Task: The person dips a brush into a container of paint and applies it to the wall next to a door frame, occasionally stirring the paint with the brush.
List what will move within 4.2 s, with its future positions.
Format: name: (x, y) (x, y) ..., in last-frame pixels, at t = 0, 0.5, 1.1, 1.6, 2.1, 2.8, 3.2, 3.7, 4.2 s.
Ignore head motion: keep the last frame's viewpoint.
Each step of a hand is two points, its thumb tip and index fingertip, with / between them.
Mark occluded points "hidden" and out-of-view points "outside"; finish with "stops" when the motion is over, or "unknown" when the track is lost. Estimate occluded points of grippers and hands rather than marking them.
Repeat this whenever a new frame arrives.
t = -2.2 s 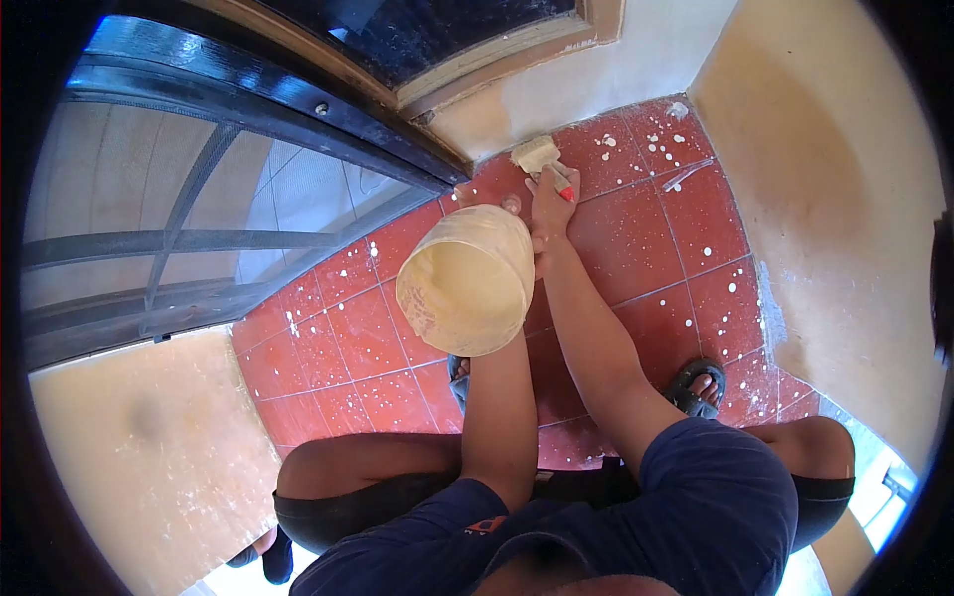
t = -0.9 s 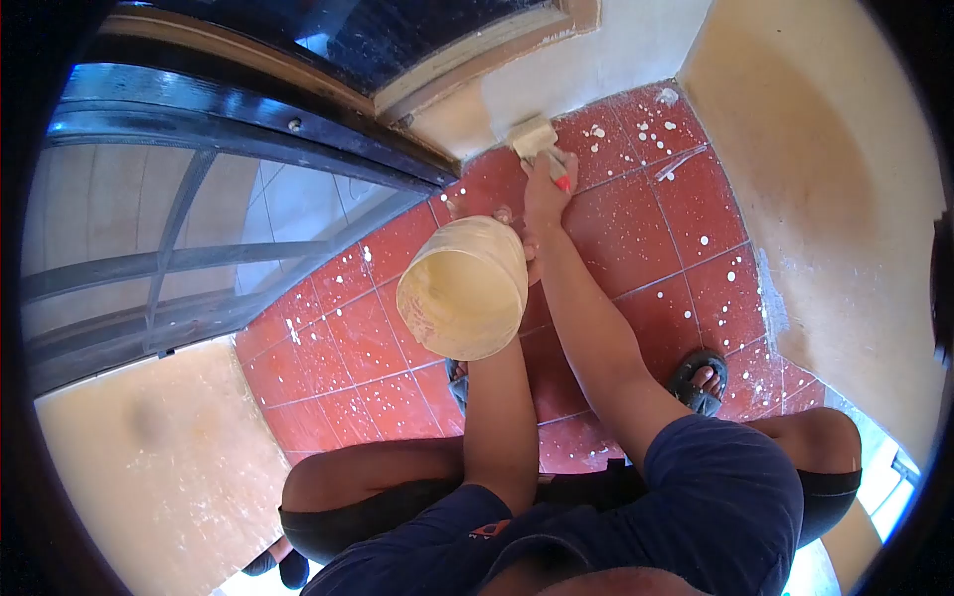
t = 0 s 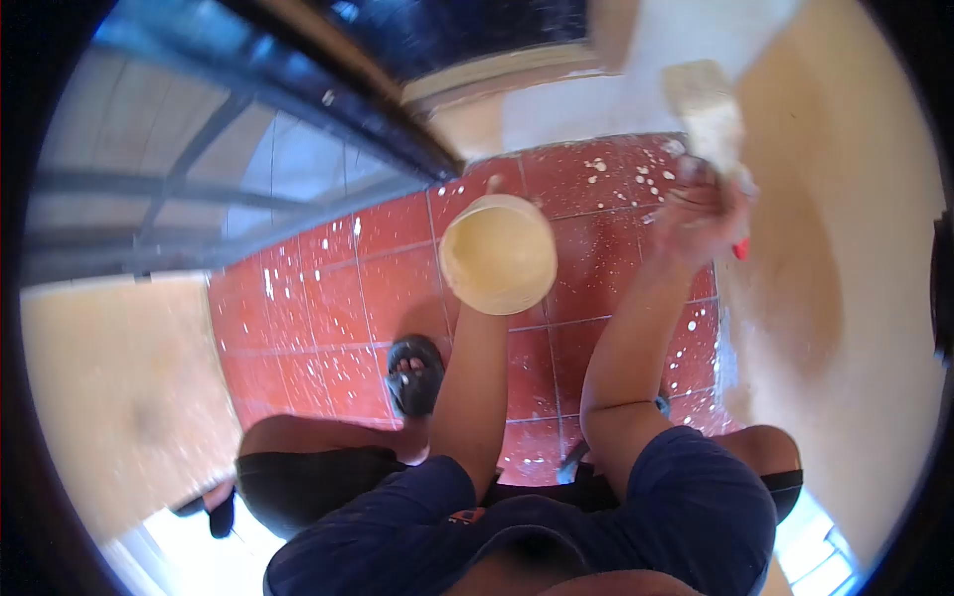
cream plastic paint container: (498, 255) (489, 257) (510, 222) (481, 292) (499, 286) (463, 249) (437, 251) (394, 276) (399, 275)
paintbrush with red-tipped handle: (715, 140) (718, 112) (392, 199) (541, 199) (562, 215) (558, 207) (529, 177) (518, 181) (518, 178)
left hand: (455, 221)/(487, 179) (430, 248)/(473, 202) (447, 219)/(504, 179) (432, 283)/(473, 246) (461, 273)/(490, 242) (415, 249)/(453, 218) (401, 240)/(425, 208) (377, 263)/(394, 231) (379, 262)/(402, 230)
right hand: (739, 183)/(732, 164) (767, 177)/(762, 142) (394, 194)/(393, 176) (553, 195)/(551, 188) (572, 207)/(570, 202) (561, 199)/(564, 197) (530, 176)/(533, 170) (517, 183)/(526, 175) (514, 179)/(522, 173)

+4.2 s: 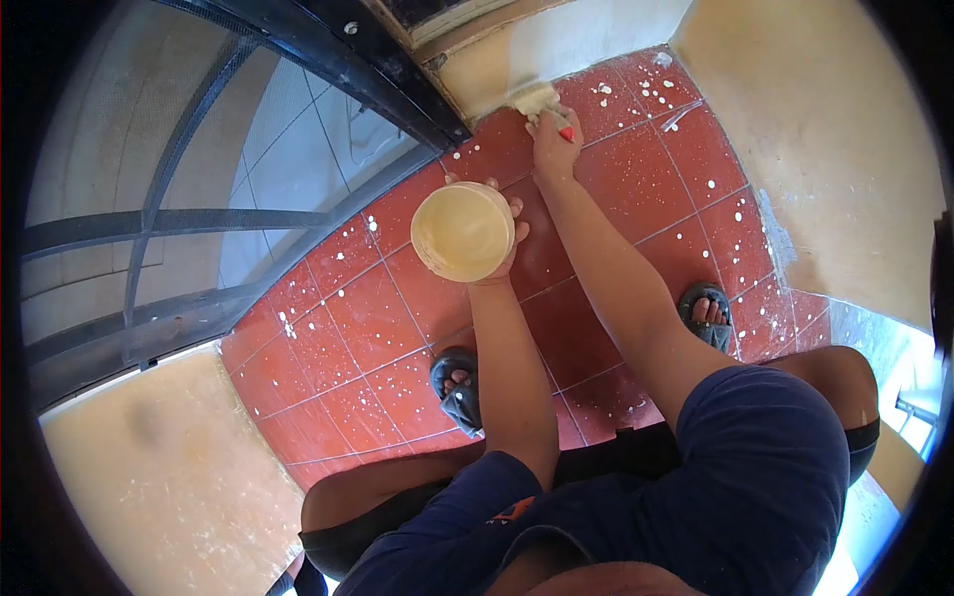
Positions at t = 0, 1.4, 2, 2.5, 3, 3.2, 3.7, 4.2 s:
cream plastic paint container: (462, 231) (477, 235) (479, 234) (484, 231) (475, 235) (478, 234) (476, 232) (484, 229)
paintbrush with red-tipped handle: (544, 109) (527, 94) (538, 69) (561, 63) (538, 92) (540, 55) (538, 88) (570, 73)
left hand: (433, 225)/(452, 178) (442, 225)/(460, 177) (444, 224)/(460, 179) (458, 222)/(465, 179) (441, 228)/(459, 177) stops
right hand: (541, 111)/(546, 103) (528, 88)/(533, 82) (537, 72)/(544, 64) (566, 79)/(574, 73) (543, 95)/(548, 87) (544, 61)/(555, 55) (543, 92)/(549, 85) (585, 83)/(588, 74)

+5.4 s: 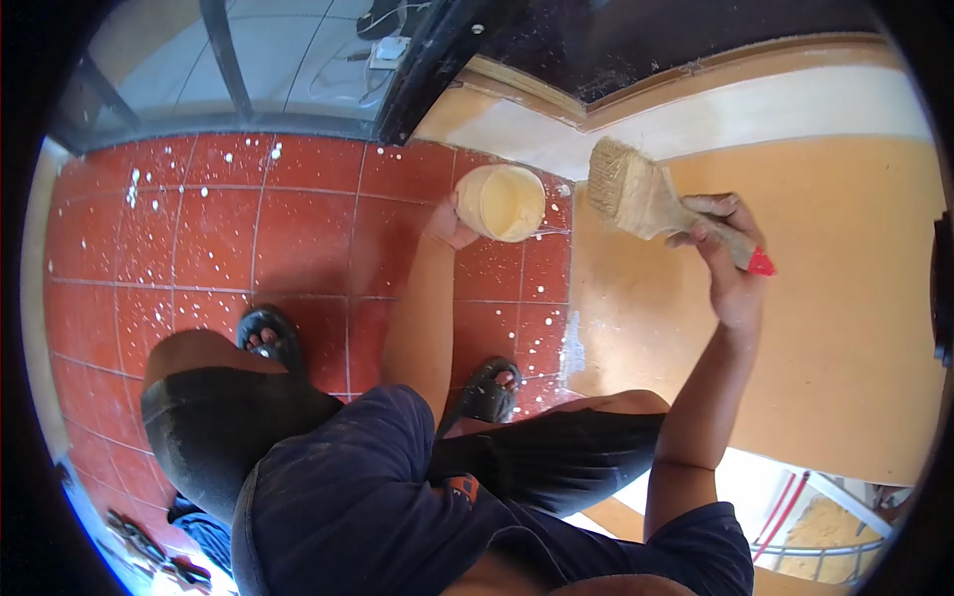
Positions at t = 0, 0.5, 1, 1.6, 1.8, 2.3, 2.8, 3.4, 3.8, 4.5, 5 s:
cream plastic paint container: (501, 203) (498, 239) (465, 251) (495, 245) (487, 247) (484, 232) (504, 244) (502, 248) (508, 235) (519, 213) (502, 210)
paintbrush with red-tipped handle: (666, 209) (600, 232) (564, 241) (607, 230) (592, 240) (581, 243) (563, 251) (558, 247) (558, 247) (562, 234) (563, 242)
left hand: (454, 192)/(498, 170) (463, 214)/(498, 204) (436, 231)/(464, 210) (458, 215)/(494, 210) (451, 215)/(489, 213) (451, 213)/(487, 203) (480, 230)/(503, 208) (476, 227)/(506, 209) unknown
right hand: (697, 225)/(688, 208) (613, 248)/(615, 228) (582, 257)/(584, 237) (623, 249)/(626, 234) (613, 257)/(615, 243) (602, 256)/(604, 243) (572, 263)/(573, 248) (565, 254)/(566, 240) (564, 256)/(565, 239) (563, 268)/(567, 238) (569, 264)/(570, 236)

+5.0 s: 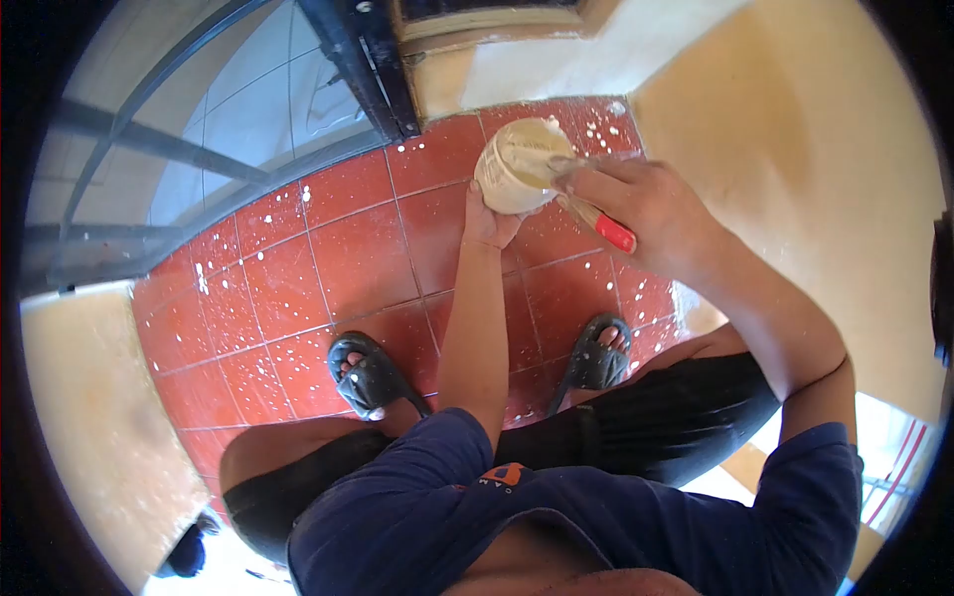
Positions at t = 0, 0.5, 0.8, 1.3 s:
cream plastic paint container: (522, 165) (479, 163) (480, 151) (447, 143)
paintbrush with red-tipped handle: (566, 191) (541, 155) (509, 135) (489, 104)
left hand: (463, 177)/(507, 146) (418, 176)/(463, 139) (416, 172)/(462, 129) (386, 164)/(427, 127)
right hand: (589, 215)/(569, 181) (573, 176)/(567, 148) (547, 162)/(546, 138) (529, 118)/(534, 95)

